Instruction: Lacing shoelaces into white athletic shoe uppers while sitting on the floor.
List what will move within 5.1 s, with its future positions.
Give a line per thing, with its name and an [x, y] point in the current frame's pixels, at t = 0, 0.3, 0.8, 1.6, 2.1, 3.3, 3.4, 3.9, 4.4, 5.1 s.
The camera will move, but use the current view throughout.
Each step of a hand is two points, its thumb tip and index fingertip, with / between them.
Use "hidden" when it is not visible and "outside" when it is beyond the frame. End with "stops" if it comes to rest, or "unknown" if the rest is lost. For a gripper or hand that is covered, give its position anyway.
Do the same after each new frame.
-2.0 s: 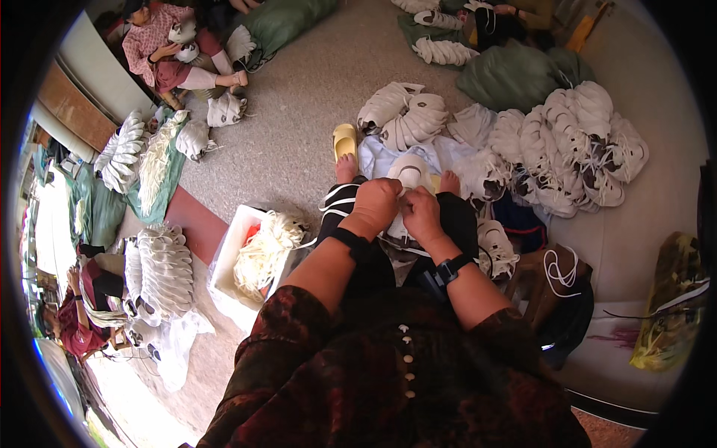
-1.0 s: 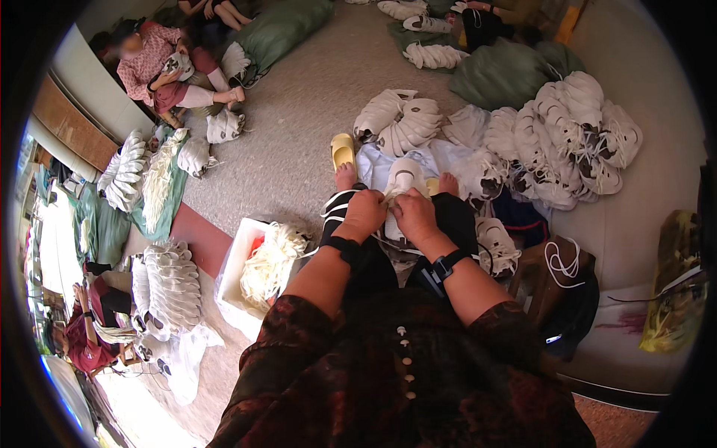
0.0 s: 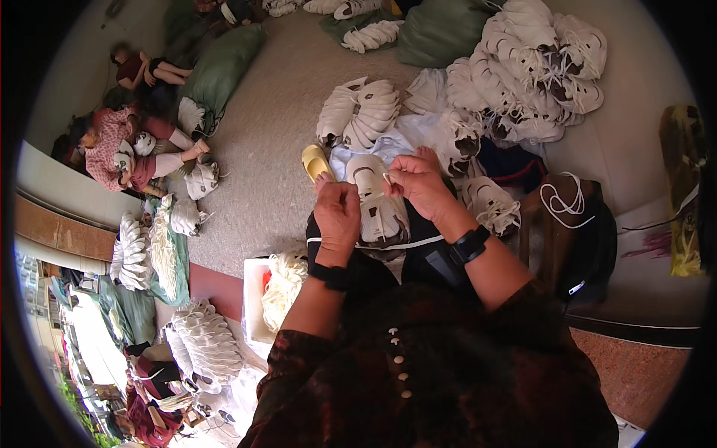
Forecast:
left hand: [361, 190]/[359, 194] [377, 206]/[368, 205] [231, 283]/[228, 281] [360, 199]/[358, 198] [360, 195]/[364, 201] [364, 201]/[360, 205] [364, 199]/[359, 204] [356, 197]/[355, 204] [359, 191]/[359, 200] [314, 226]/[313, 224]
right hand: [390, 173]/[390, 179] [391, 202]/[397, 208] [551, 147]/[554, 149] [393, 190]/[392, 184] [388, 194]/[390, 198] [386, 202]/[395, 204] [387, 199]/[393, 202] [389, 186]/[387, 181] [392, 186]/[397, 176] [449, 186]/[450, 176]

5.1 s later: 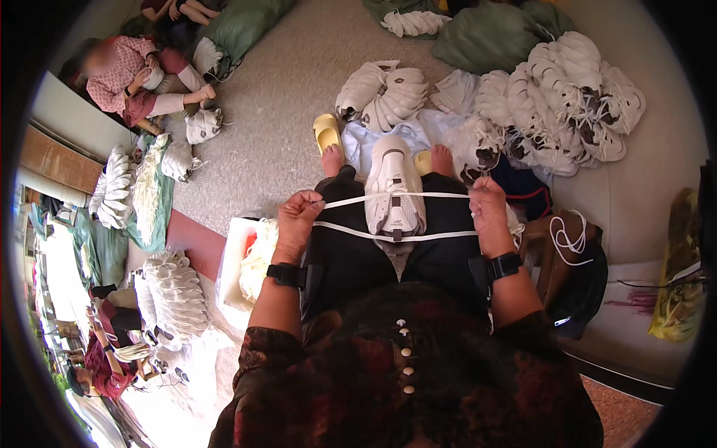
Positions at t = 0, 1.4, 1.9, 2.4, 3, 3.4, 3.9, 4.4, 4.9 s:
left hand: [324, 201]/[323, 199] [384, 200]/[378, 184] [384, 201]/[377, 182] [383, 200]/[376, 181] [382, 201]/[376, 181] [386, 200]/[378, 181] [383, 190]/[371, 193] [352, 185]/[344, 196] [350, 204]/[340, 204]
right hand: [469, 193]/[473, 184] [407, 193]/[407, 188] [402, 179]/[411, 181] [425, 189]/[414, 180] [409, 184]/[406, 180] [422, 167]/[423, 166] [415, 183]/[429, 154] [413, 195]/[419, 192] [412, 194]/[412, 185]

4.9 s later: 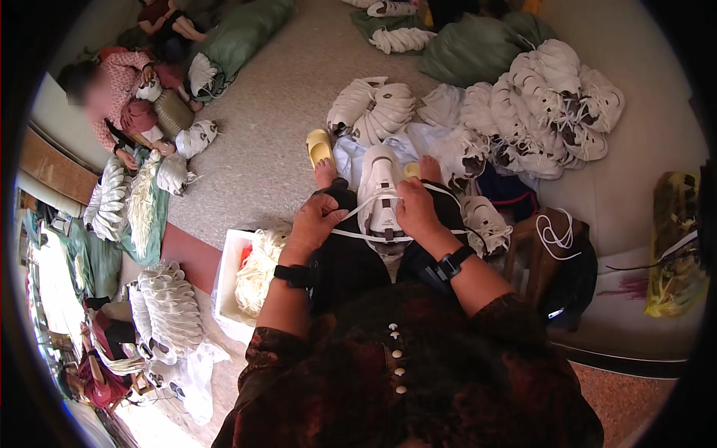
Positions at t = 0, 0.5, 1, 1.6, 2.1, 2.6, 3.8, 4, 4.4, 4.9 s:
left hand: [343, 211]/[334, 211] [371, 205]/[367, 193] [371, 205]/[364, 198] [365, 208]/[361, 206] [343, 206]/[340, 207] [360, 199]/[358, 197] [192, 293]/[186, 294] [251, 242]/[250, 250] [366, 203]/[362, 208] [364, 201]/[359, 210]
right hand: [401, 199]/[401, 190] [394, 211]/[395, 193] [394, 210]/[383, 197] [432, 203]/[432, 202] [403, 202]/[406, 200] [415, 197]/[410, 192] [580, 171]/[584, 174] [536, 173]/[541, 176] [408, 193]/[417, 195] [399, 190]/[403, 191]

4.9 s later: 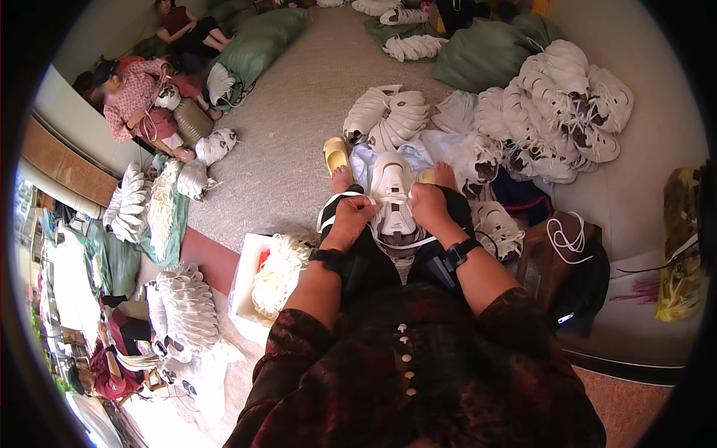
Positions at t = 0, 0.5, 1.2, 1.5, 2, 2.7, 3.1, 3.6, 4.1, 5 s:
white athletic shoe upper: [393, 200] [395, 200] [393, 198] [394, 196] [394, 194] [405, 193] [402, 198] [410, 196] [408, 199] [403, 203]
white flat shoelace: [392, 200] [391, 198] [387, 205] [392, 204] [376, 202] [346, 208] [388, 201] [391, 207] [409, 202] [404, 207]
left hand: [378, 206]/[373, 214] [376, 203]/[376, 210] [383, 203]/[379, 205] [387, 210]/[380, 211] [374, 212]/[372, 208] [401, 211]/[402, 208] [384, 221]/[381, 224] [380, 222]/[383, 213] [395, 212]/[391, 211] [381, 210]/[377, 211]
right hand: [412, 195]/[416, 197] [417, 207]/[419, 206] [401, 209]/[395, 206] [398, 209]/[394, 207] [388, 215]/[390, 215] [404, 211]/[407, 210] [404, 207]/[405, 202] [396, 210]/[396, 216] [425, 208]/[422, 215] [427, 212]/[426, 217]

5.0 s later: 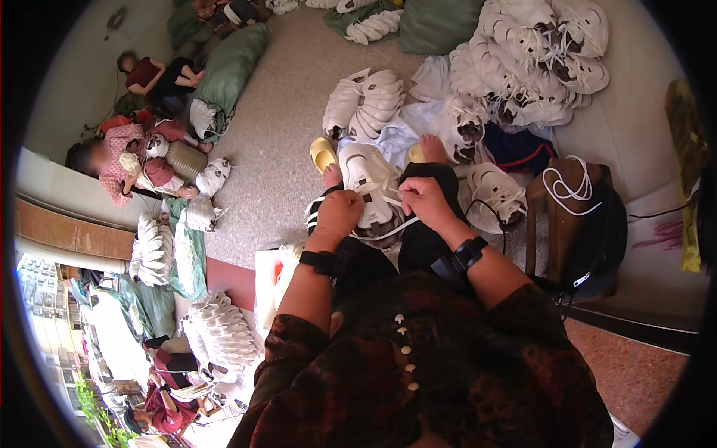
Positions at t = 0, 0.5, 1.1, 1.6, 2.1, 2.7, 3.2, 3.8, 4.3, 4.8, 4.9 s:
white athletic shoe upper: [371, 193] [363, 190] [372, 170] [379, 167] [372, 182] [370, 186] stops
white flat shoelace: [379, 195] [367, 193] [331, 204] [341, 200] [380, 189] [378, 193] [372, 199] [379, 188] [368, 191] [364, 196] [364, 195]
left hand: [358, 202]/[356, 204] [365, 201]/[365, 199] [380, 194]/[379, 191] [384, 189]/[383, 186] [372, 197]/[372, 197] [370, 201]/[370, 201] [364, 206]/[363, 205] [365, 206]/[361, 199] [373, 217]/[375, 213] [372, 221]/[371, 218] [372, 221]/[371, 218]
right hand: [402, 193]/[402, 199] [377, 189]/[378, 189] [395, 174]/[397, 176] [403, 177]/[405, 180] [391, 192]/[390, 191] [384, 193]/[385, 193] [379, 201]/[375, 199] [389, 176]/[386, 174] [390, 186]/[384, 188] [389, 197]/[391, 199] [390, 197]/[391, 199]

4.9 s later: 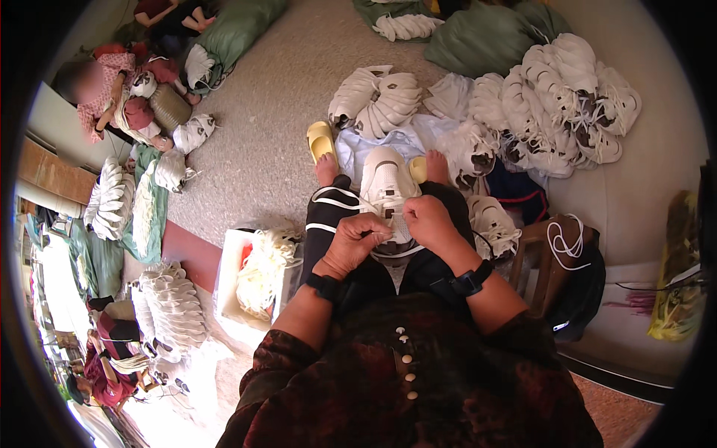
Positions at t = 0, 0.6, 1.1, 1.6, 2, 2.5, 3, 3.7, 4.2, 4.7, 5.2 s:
left hand: [388, 237]/[388, 233] [388, 238]/[388, 234] [387, 229]/[380, 228] [381, 215]/[381, 208] [366, 214]/[363, 210] [316, 195]/[314, 202] [296, 222]/[287, 210] [360, 194]/[361, 196] [367, 198]/[362, 214] [364, 195]/[361, 212] [369, 200]/[362, 209]
right hand: [408, 214]/[409, 217] [403, 217]/[406, 218] [403, 213]/[403, 211] [400, 213]/[400, 210] [401, 219]/[400, 210] [449, 202]/[456, 206] [455, 201]/[459, 197] [399, 189]/[400, 193] [407, 186]/[409, 190] [402, 188]/[405, 188] [411, 198]/[417, 201]

